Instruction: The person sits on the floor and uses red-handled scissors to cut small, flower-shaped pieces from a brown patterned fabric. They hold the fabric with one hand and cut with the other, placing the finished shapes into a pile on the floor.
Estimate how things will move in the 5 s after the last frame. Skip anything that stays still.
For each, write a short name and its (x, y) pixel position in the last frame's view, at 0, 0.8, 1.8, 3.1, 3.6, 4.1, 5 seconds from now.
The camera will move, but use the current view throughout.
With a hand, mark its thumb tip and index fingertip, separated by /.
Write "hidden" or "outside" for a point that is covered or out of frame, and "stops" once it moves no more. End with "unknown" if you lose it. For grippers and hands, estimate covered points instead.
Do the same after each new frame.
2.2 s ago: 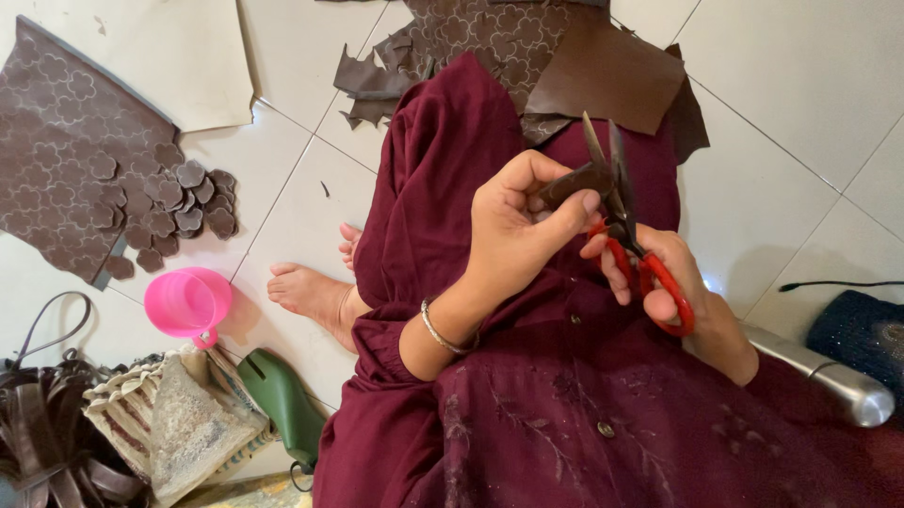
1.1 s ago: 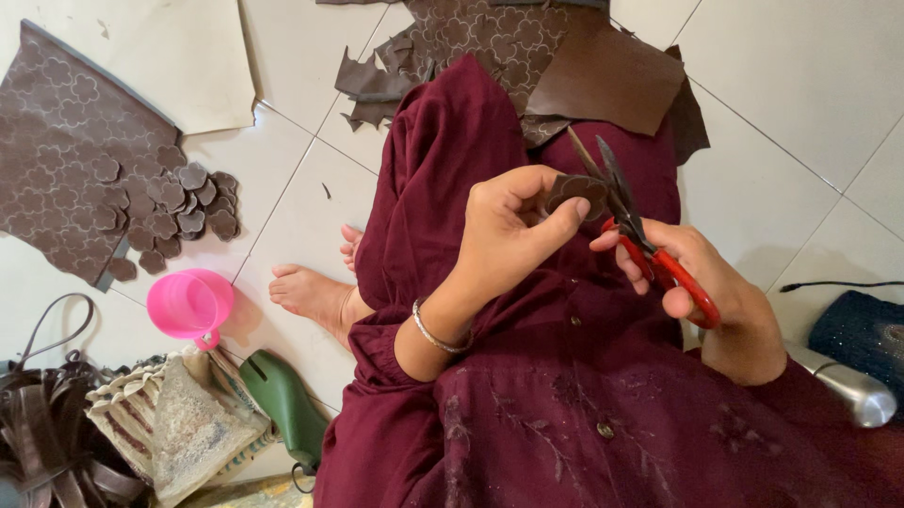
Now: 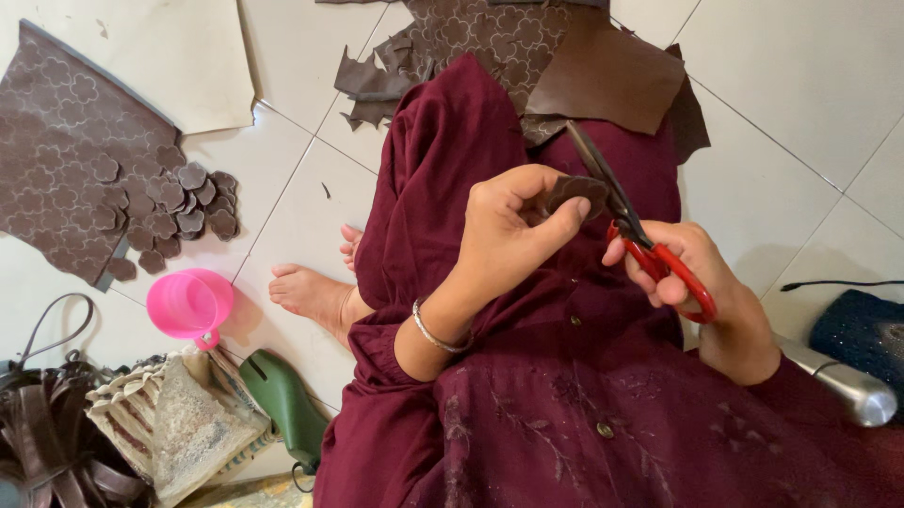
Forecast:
red-handled scissors: (634, 231) (664, 185) (619, 219) (634, 228) (632, 228) (627, 227) (648, 140)
small brown leather flower piece: (579, 195) (607, 209) (583, 178) (579, 190) (579, 192) (580, 189) (592, 168)
left hand: (582, 203)/(577, 200) (615, 219)/(614, 209) (588, 187)/(588, 185) (588, 194)/(584, 193) (590, 197)/(581, 202) (591, 192)/(583, 195) (569, 175)/(590, 163)
right hand: (673, 291)/(607, 258) (626, 233)/(617, 227) (641, 296)/(583, 217) (674, 295)/(617, 253) (672, 299)/(614, 254) (662, 290)/(614, 261) (611, 183)/(609, 187)

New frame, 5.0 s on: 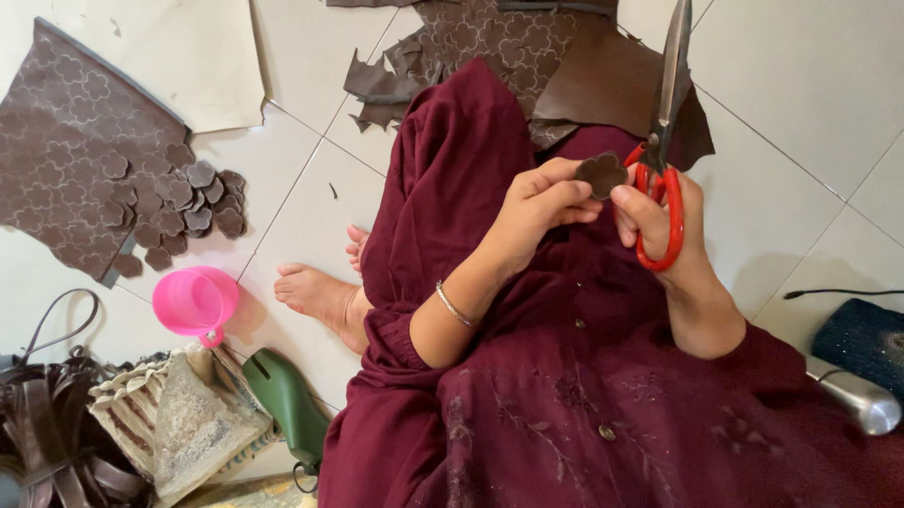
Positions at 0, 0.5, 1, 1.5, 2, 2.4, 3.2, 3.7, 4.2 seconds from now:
red-handled scissors: (658, 147) (718, 141) (678, 92) (691, 151) (705, 164) (664, 158) (624, 172) (608, 175) (614, 173)
small brown leather flower piece: (602, 174) (250, 116) hidden hidden hidden hidden hidden hidden hidden
small brown leather flower piece: hidden hidden hidden hidden hidden (617, 186) (579, 120) (583, 123) (591, 128)
square brown leather sheet with flower outlines: (612, 80) (612, 80) (612, 80) (612, 80) (642, 79) (630, 68) stops
left hand: (578, 180)/(599, 169) (251, 113)/(240, 111) (339, 104)/(314, 64) (542, 102)/(524, 86) (577, 85)/(566, 50) (610, 172)/(617, 145) (583, 128)/(571, 123) (591, 133)/(575, 131) (596, 138)/(578, 136)
right hand: (620, 188)/(618, 193) (684, 172)/(672, 173) (647, 118)/(682, 114) (661, 175)/(666, 174) (671, 189)/(676, 182) (625, 193)/(638, 177) (614, 197)/(598, 192) (603, 200)/(580, 195) (617, 206)/(581, 196)

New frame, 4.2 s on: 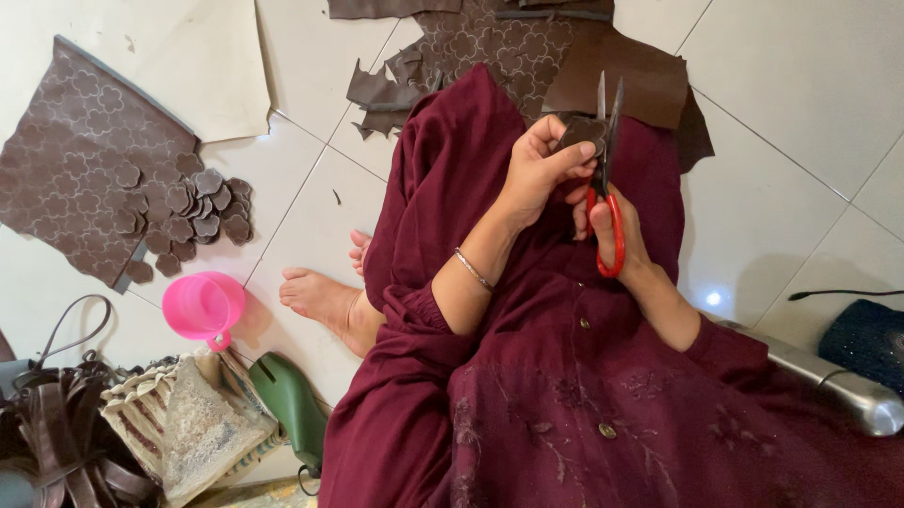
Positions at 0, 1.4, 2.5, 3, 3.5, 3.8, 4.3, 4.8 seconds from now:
red-handled scissors: (603, 178) (624, 179) (620, 175) (624, 178) (622, 181) (613, 182) (605, 183) (633, 172)
right hand: (605, 210)/(574, 201) (631, 212)/(622, 220) (629, 214)/(599, 203) (634, 216)/(621, 218) (637, 214)/(619, 222) (631, 211)/(605, 223) (621, 213)/(596, 224) (627, 203)/(609, 193)

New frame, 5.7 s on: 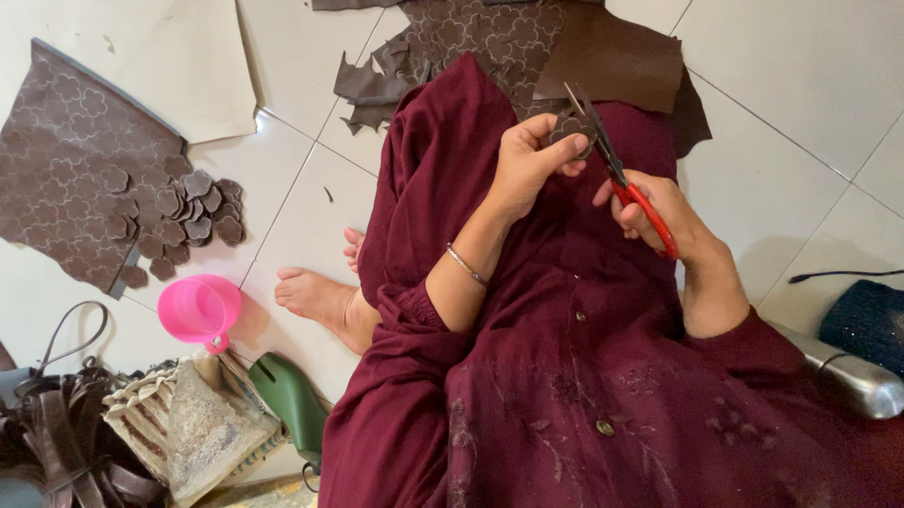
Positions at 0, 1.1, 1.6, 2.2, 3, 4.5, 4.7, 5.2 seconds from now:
right hand: (629, 210)/(605, 205) (636, 212)/(624, 216) (632, 206)/(607, 210) (616, 203)/(590, 210) (621, 199)/(585, 209) (628, 209)/(601, 193) (633, 204)/(599, 199) (634, 210)/(613, 207)

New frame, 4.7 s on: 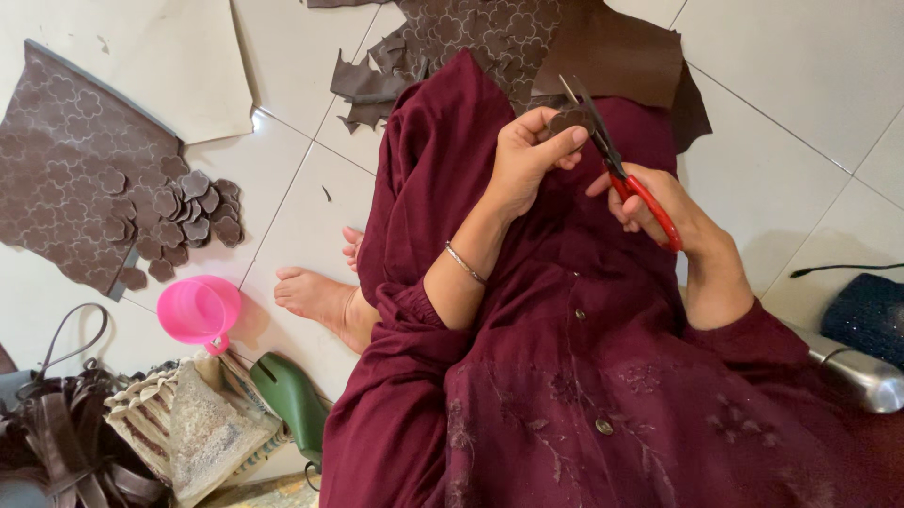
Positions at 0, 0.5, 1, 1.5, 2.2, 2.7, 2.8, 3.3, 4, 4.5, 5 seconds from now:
red-handled scissors: (613, 161) (622, 166) (610, 161) (595, 155) (599, 156) (620, 155) (624, 153) (619, 157) (631, 137) (635, 136) (640, 147)
small brown leather flower piece: (569, 123) (570, 120) (570, 117) (566, 113) (566, 114) (561, 114) (560, 115) (568, 119) (286, 85) (158, 203) (158, 203)
left hand: (579, 131)/(571, 129) (572, 123)/(569, 124) (574, 121)/(568, 123) (570, 117)/(567, 119) (568, 116)/(565, 120) (564, 115)/(560, 119) (564, 115)/(560, 117) (571, 124)/(570, 122) (286, 93)/(290, 93) (443, 51)/outside (567, 98)/(573, 84)
right hand: (632, 200)/(598, 195) (633, 205)/(612, 202) (630, 194)/(593, 196) (616, 196)/(577, 195) (625, 193)/(583, 197) (642, 186)/(614, 196) (649, 180)/(608, 193) (633, 189)/(608, 194) (652, 152)/(609, 181) (656, 153)/(610, 181) (663, 166)/(605, 187)

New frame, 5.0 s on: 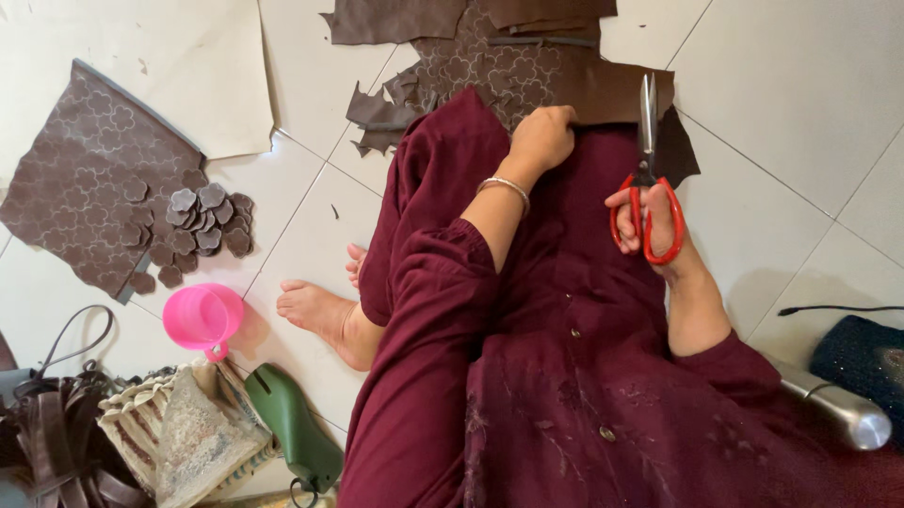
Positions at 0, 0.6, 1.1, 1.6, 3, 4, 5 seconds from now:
red-handled scissors: (646, 169) (660, 170) (696, 145) (786, 157) (668, 218) (620, 215) (625, 211)
square brown leather sheet with flower outlines: (610, 90) (588, 45) (588, 130) (644, 138) (536, 89) (545, 86) (548, 89)
left hand: (576, 123)/(582, 111) (560, 81)/(564, 82) (612, 204)/(611, 178) (547, 149)/(583, 140) (568, 148)/(573, 130) (580, 156)/(582, 142) (579, 159)/(578, 137)
right hand: (667, 187)/(611, 207) (667, 188)/(619, 199) (643, 175)/(660, 160) (731, 198)/(742, 168) (650, 242)/(644, 227) (610, 234)/(612, 245) (618, 230)/(623, 244)

